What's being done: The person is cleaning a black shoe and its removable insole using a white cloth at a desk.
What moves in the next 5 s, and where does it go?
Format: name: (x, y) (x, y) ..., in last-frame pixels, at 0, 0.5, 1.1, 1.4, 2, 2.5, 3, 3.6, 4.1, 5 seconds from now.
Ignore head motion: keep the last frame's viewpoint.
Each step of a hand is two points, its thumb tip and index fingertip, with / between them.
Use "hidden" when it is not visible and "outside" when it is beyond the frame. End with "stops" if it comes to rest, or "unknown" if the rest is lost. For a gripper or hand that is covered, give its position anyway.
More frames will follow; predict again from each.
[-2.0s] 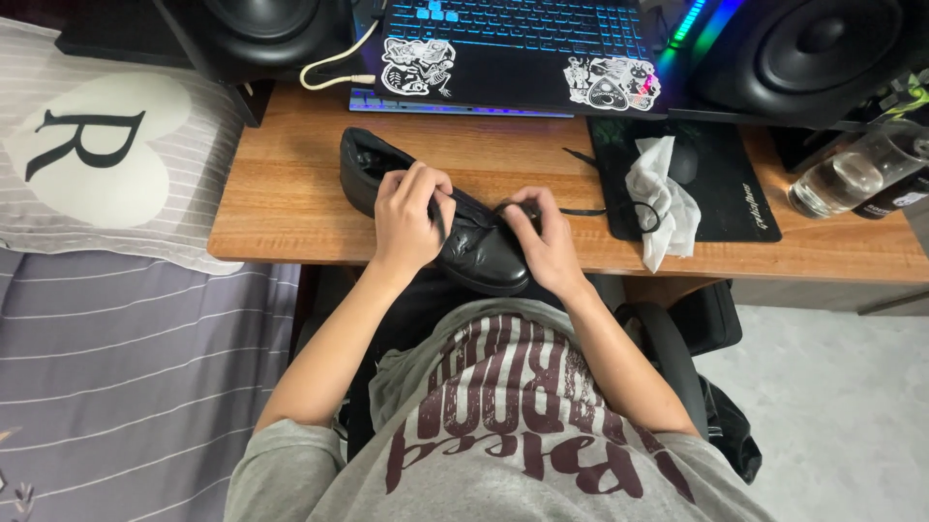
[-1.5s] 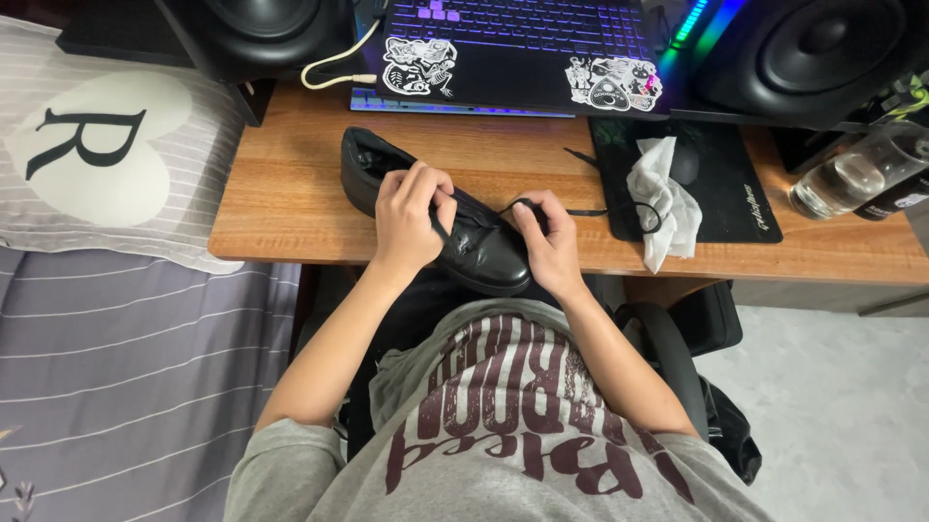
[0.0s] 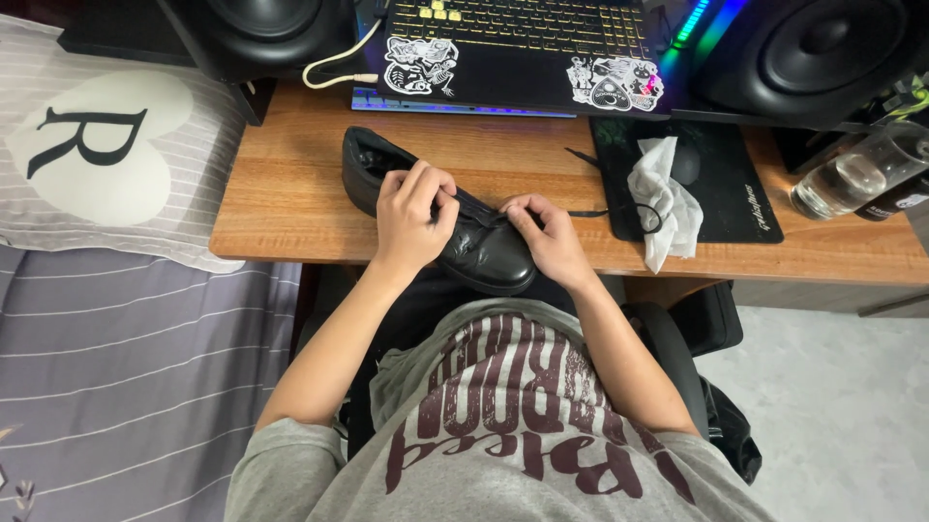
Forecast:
black shoelace: (584, 213) (583, 214) (587, 214) (582, 214) (582, 213) (586, 200) (580, 193) (540, 175) (545, 165) (545, 165)
white cloth: (663, 200) (663, 200) (663, 200) (663, 200) (663, 200) (663, 200) (663, 200) (663, 200) (655, 194) (444, 237)
left hand: (442, 188)/(448, 199) (444, 190)/(450, 200) (444, 191)/(450, 201) (445, 191)/(451, 201) (446, 192)/(451, 200) (445, 190)/(451, 200) (443, 192)/(449, 203) (445, 190)/(451, 200) (444, 191)/(445, 185) (422, 233)/(405, 222)
right hand: (509, 207)/(501, 208) (509, 211)/(503, 207) (520, 198)/(511, 194) (497, 214)/(492, 205) (496, 210)/(498, 209) (546, 181)/(536, 190) (572, 223)/(598, 160) (531, 169)/(503, 161) (619, 209)/(629, 163) (452, 261)/(437, 207)

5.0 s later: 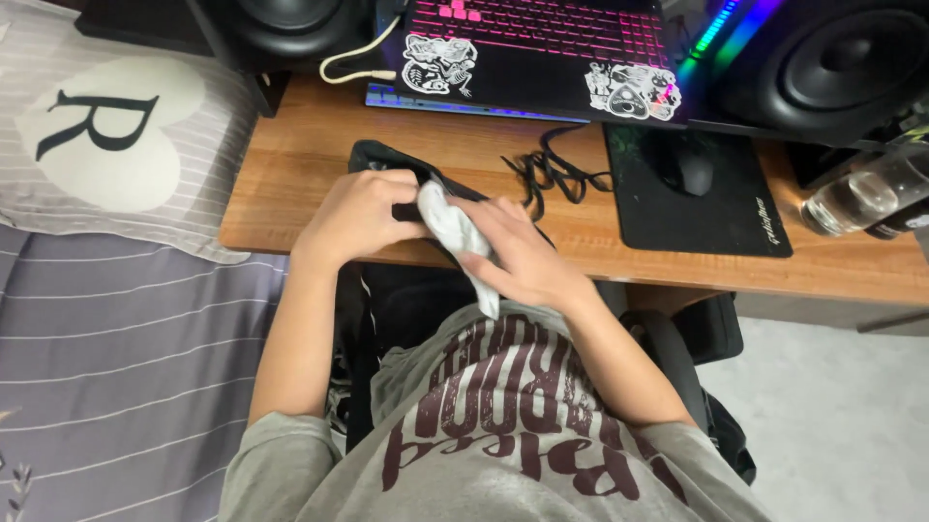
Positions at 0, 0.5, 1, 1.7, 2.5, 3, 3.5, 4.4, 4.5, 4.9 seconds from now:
black leather shoe: (444, 206) (452, 216) (446, 214) (472, 227) stops
white cloth: (456, 236) (469, 239) (478, 243) (498, 222) (498, 258) (455, 258) (487, 256) (466, 253) (468, 254) (502, 256)
left hand: (430, 231)/(413, 219) (455, 245)/(428, 232) (445, 233)/(407, 229) (472, 249)/(438, 243) (439, 248)/(425, 245) (431, 250)/(423, 243) (440, 250)/(426, 240) (437, 249)/(427, 235) (438, 252)/(429, 235) (439, 250)/(423, 242)
right hand: (459, 260)/(447, 205) (468, 246)/(454, 211) (468, 226)/(478, 222) (495, 194)/(507, 158) (486, 245)/(498, 236) (444, 233)/(451, 225) (475, 239)/(480, 230) (446, 223)/(461, 221) (447, 236)/(462, 227) (507, 267)/(510, 241)

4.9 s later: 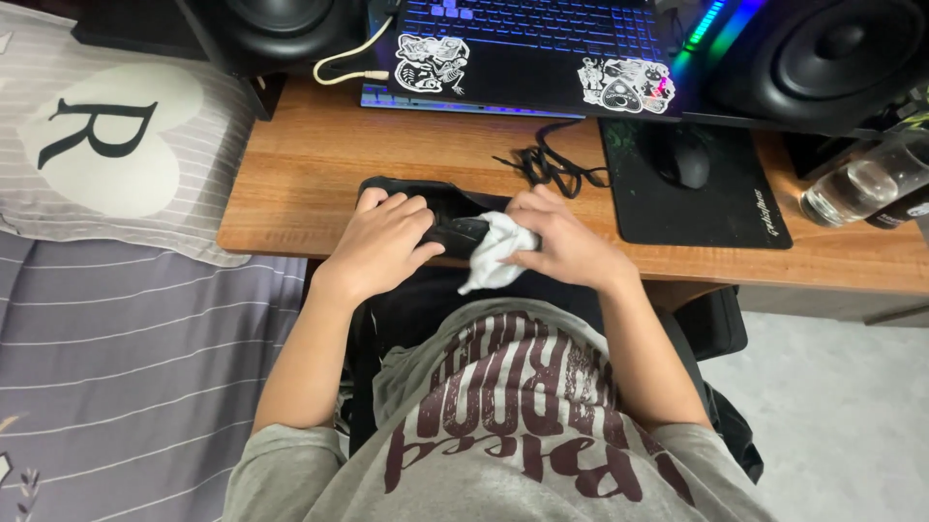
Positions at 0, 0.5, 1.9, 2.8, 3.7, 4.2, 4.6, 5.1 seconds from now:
white cloth: (496, 251) (450, 238) (523, 246) (504, 208) (461, 188) (489, 195) (453, 187) (517, 206)
left hand: (435, 248)/(419, 240) (417, 248)/(422, 238) (434, 248)/(421, 240) (434, 187)/(428, 176) (431, 185)/(430, 183) stops
right hand: (503, 262)/(506, 236) (459, 239)/(465, 230) (542, 252)/(538, 241) (520, 224)/(510, 201) (484, 209)/(478, 188) (503, 215)/(496, 198) (466, 197)/(466, 185) (532, 216)/(529, 208)

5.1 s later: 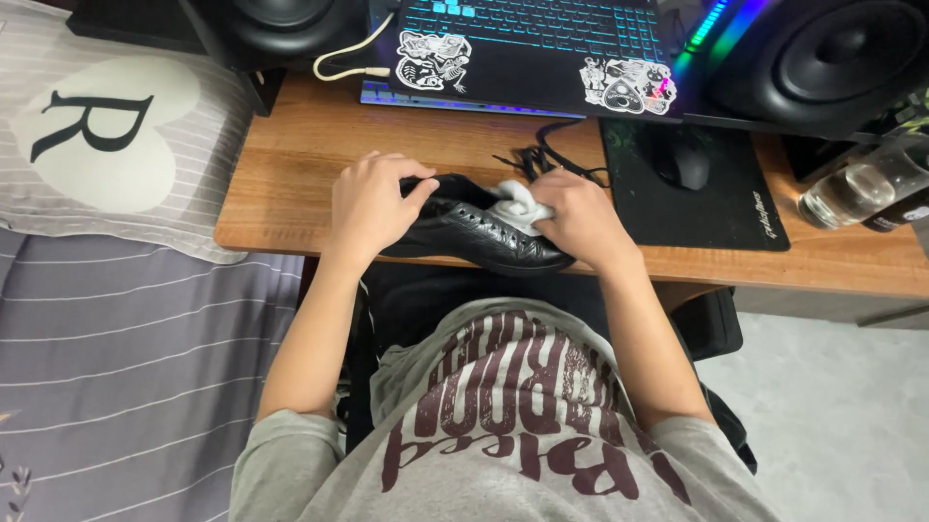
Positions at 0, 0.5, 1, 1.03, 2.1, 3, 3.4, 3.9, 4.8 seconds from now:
white cloth: (520, 206) (458, 185) (535, 208) (537, 211) (496, 195) (489, 207) (524, 208) (527, 165) (515, 139)
left hand: (427, 182)/(429, 178) (427, 187)/(431, 181) (429, 183)/(429, 178) (429, 182)/(430, 177) (427, 186)/(431, 179) (481, 205)/(447, 208) (482, 214)/(489, 182) (500, 231)/(504, 216) (500, 250)/(503, 210)
right hand: (534, 216)/(531, 208) (476, 192)/(485, 189) (544, 216)/(547, 209) (545, 218)/(548, 210) (504, 208)/(509, 210) (486, 211)/(480, 204) (520, 220)/(508, 198) (539, 201)/(543, 153) (510, 187)/(498, 147)

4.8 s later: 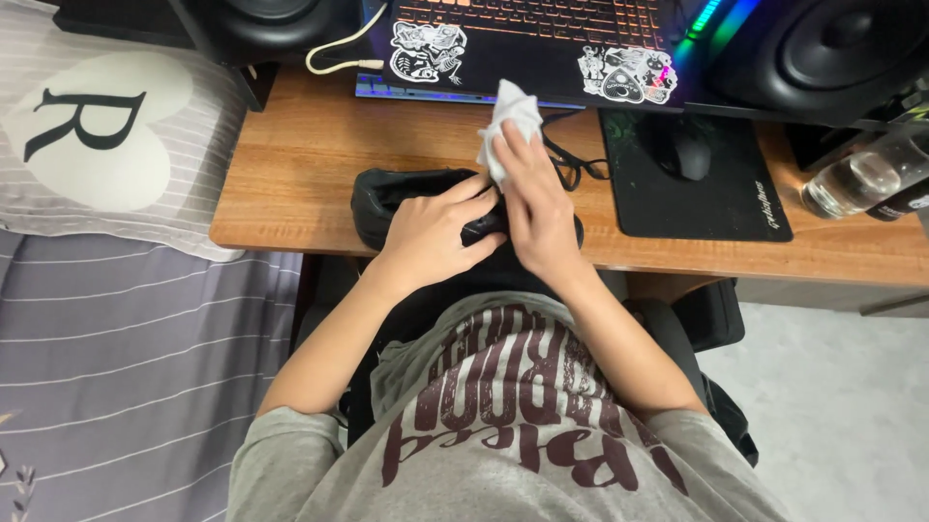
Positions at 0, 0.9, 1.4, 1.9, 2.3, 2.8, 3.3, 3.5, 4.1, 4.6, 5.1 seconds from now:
white cloth: (511, 128) (533, 191) (517, 178) (534, 202) (477, 154) (527, 186) (506, 179) (533, 201) (510, 185) (505, 187) (544, 184)
left hand: (497, 242)/(500, 201) (499, 245)/(507, 202) (499, 246)/(493, 217) (501, 247)/(493, 217) (495, 243)/(471, 231) (499, 247)/(501, 204) (440, 256)/(434, 210) stops
right hand: (506, 177)/(493, 136) (543, 229)/(541, 195) (522, 191)/(512, 150) (533, 238)/(524, 203) (475, 209)/(451, 188) (508, 210)/(513, 200) (497, 205)/(498, 207) (537, 178)/(538, 181) (505, 208)/(511, 196) (507, 219)/(487, 222) (567, 195)/(544, 206)

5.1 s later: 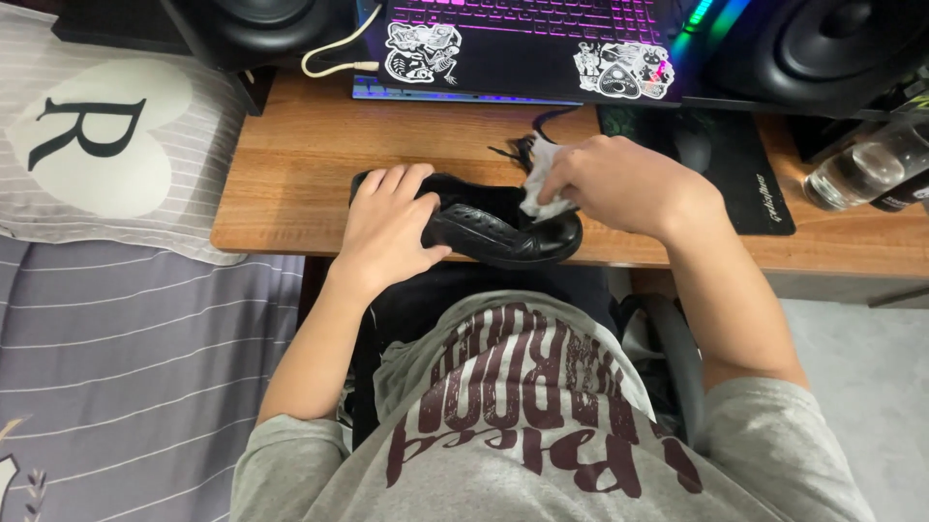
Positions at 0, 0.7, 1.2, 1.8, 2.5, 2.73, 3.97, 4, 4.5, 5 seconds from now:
white cloth: (543, 181) (512, 193) (581, 184) (508, 173) (573, 187) (511, 173) (530, 161) (523, 168) (549, 191) (566, 145)
right hand: (566, 192)/(543, 203) (522, 210)/(507, 221) (582, 198)/(567, 205) (511, 215)/(501, 220) (570, 203)/(555, 209) (505, 212)/(495, 218) (557, 172)/(529, 168) (540, 181)/(511, 178) (553, 162)/(565, 192) (608, 129)/(619, 126)

